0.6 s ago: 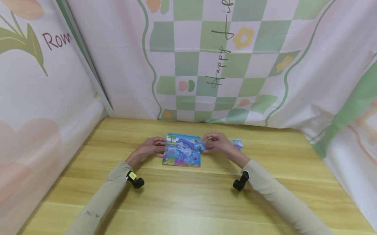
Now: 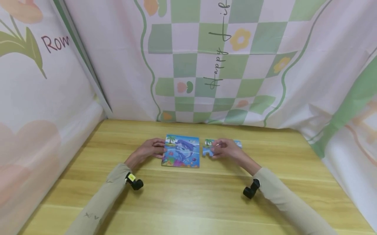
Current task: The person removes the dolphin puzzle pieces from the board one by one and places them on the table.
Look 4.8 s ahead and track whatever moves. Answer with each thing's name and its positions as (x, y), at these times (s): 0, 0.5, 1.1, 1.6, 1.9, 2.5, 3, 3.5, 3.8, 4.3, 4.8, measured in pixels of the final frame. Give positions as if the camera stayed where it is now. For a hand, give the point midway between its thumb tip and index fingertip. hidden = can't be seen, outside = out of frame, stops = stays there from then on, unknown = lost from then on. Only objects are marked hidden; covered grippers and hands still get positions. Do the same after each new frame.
right hand: (220, 148) (222, 153) (223, 153) (222, 153) (222, 151) (218, 150) (211, 148) (199, 143) (190, 146) (186, 150) (187, 151)

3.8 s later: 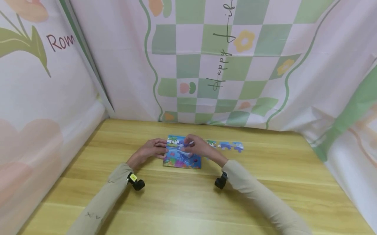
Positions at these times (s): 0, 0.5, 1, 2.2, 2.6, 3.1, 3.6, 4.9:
blue and white puzzle piece: (182, 151) (182, 150) (182, 151) (183, 147) (184, 147) (187, 148) (192, 149) (220, 154)
right hand: (191, 147) (187, 151) (188, 152) (191, 147) (193, 144) (198, 144) (203, 143) (230, 147)

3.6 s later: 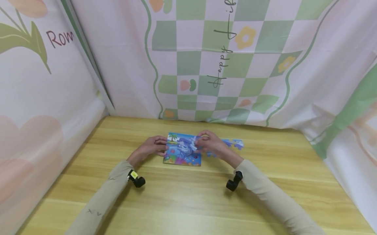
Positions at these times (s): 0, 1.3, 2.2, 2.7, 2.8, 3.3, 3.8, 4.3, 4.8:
blue and white puzzle piece: (193, 146) (220, 152) (228, 155) stops
right hand: (204, 140) (230, 144) (238, 152) (238, 153) (237, 152) (228, 144) (202, 148) (198, 154) (197, 154)

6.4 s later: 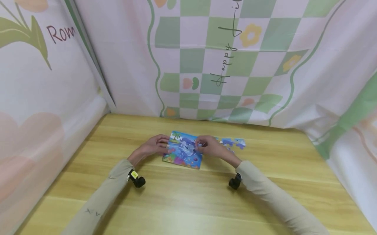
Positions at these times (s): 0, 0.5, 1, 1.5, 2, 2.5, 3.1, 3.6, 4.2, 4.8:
blue and purple puzzle piece: (195, 147) (201, 144) (215, 148) (229, 148) (242, 152) (244, 155) stops
right hand: (204, 149) (212, 142) (226, 142) (240, 143) (253, 149) (255, 152) (255, 152) (242, 145) (218, 144) (189, 147)

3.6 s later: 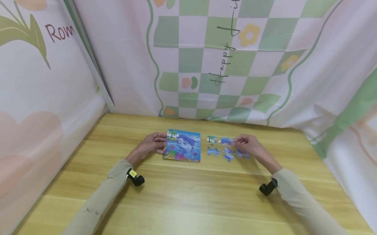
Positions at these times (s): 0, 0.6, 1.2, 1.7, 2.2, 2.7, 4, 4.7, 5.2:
coral corner puzzle piece: (170, 154) (170, 154) (170, 154) (169, 154) (169, 154) (169, 154) (174, 151) (198, 156) (213, 166)
right hand: (241, 144) (216, 143) (188, 146) (177, 149) (180, 152) (180, 152) (185, 145) (208, 150) (223, 160)

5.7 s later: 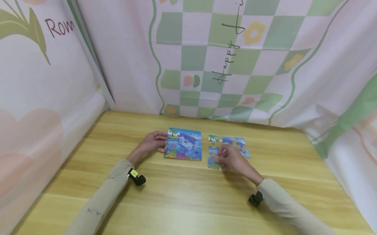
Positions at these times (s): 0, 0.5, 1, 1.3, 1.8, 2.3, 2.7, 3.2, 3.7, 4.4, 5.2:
pink and blue puzzle piece: (183, 155) (183, 155) (183, 155) (183, 155) (183, 155) (182, 155) (182, 155) (182, 155) (185, 154) (187, 152) (203, 149)
right hand: (223, 158) (222, 158) (218, 153) (210, 152) (199, 151) (192, 154) (192, 155) (194, 154) (196, 151) (198, 147) (215, 146)

